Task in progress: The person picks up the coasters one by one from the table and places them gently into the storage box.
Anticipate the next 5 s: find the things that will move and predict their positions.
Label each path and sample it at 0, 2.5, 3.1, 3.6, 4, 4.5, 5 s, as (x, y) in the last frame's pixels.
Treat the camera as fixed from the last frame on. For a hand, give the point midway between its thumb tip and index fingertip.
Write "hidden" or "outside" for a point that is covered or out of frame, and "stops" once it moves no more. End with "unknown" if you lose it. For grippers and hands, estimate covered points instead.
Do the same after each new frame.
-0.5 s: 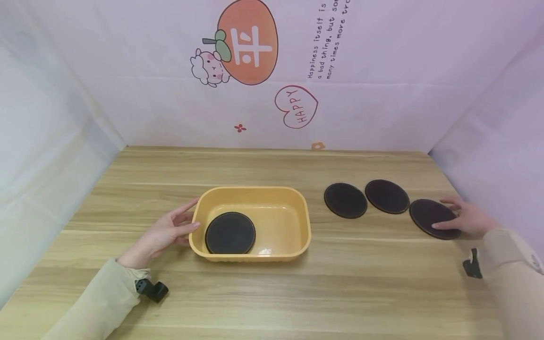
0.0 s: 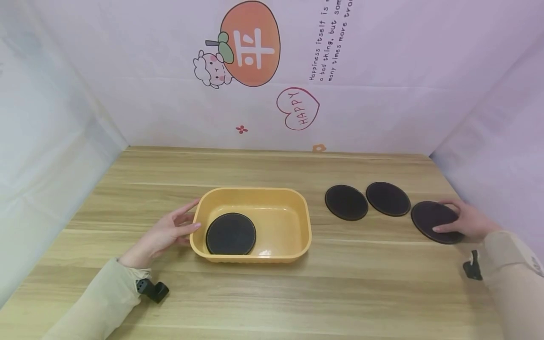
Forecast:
round black coaster: (438, 222) (374, 209) (327, 203) (297, 194) (266, 190) (238, 194) (229, 211)
right hand: (443, 215) (396, 198) (347, 189) (316, 178) (285, 172) (255, 177) (243, 194)

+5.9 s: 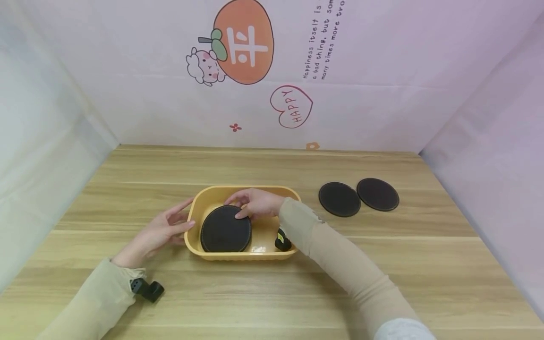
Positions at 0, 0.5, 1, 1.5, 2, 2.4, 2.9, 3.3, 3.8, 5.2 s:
right hand: (235, 213) (235, 215) (236, 216) (236, 214) (235, 199) (240, 182) (261, 176) (287, 177) (316, 189) (383, 192)

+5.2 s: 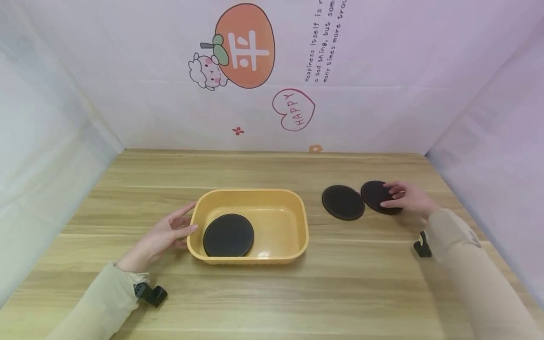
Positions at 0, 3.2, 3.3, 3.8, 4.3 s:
round black coaster: (382, 197) hidden (377, 202) (341, 193) (289, 180)

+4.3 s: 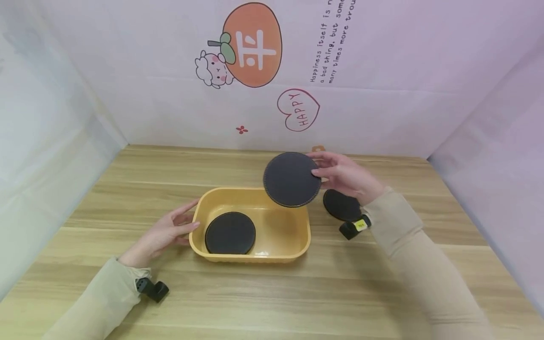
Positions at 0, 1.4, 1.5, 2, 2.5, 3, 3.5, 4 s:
round black coaster: (292, 179) (227, 230) stops
right hand: (313, 165) (238, 214) (239, 215) (242, 219) (244, 205) (290, 184) (335, 185) (364, 182)

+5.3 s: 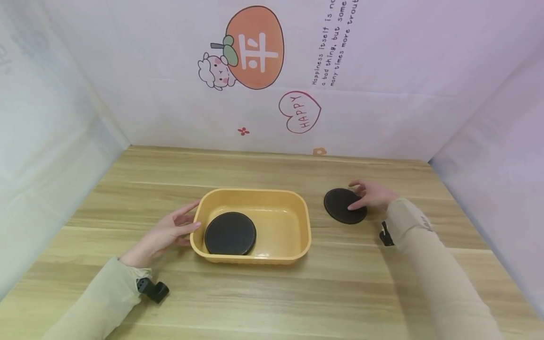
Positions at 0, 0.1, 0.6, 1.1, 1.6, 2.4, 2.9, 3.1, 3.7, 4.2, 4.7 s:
round black coaster: (345, 206) (345, 206) (346, 206) (349, 209) (354, 210) (347, 199) (329, 193) (315, 194) (262, 188) (231, 208) (226, 229)
right hand: (354, 196) (353, 197) (353, 199) (363, 199) (370, 199) (374, 192) (358, 186) (344, 186) (288, 174) (251, 189) (242, 209)

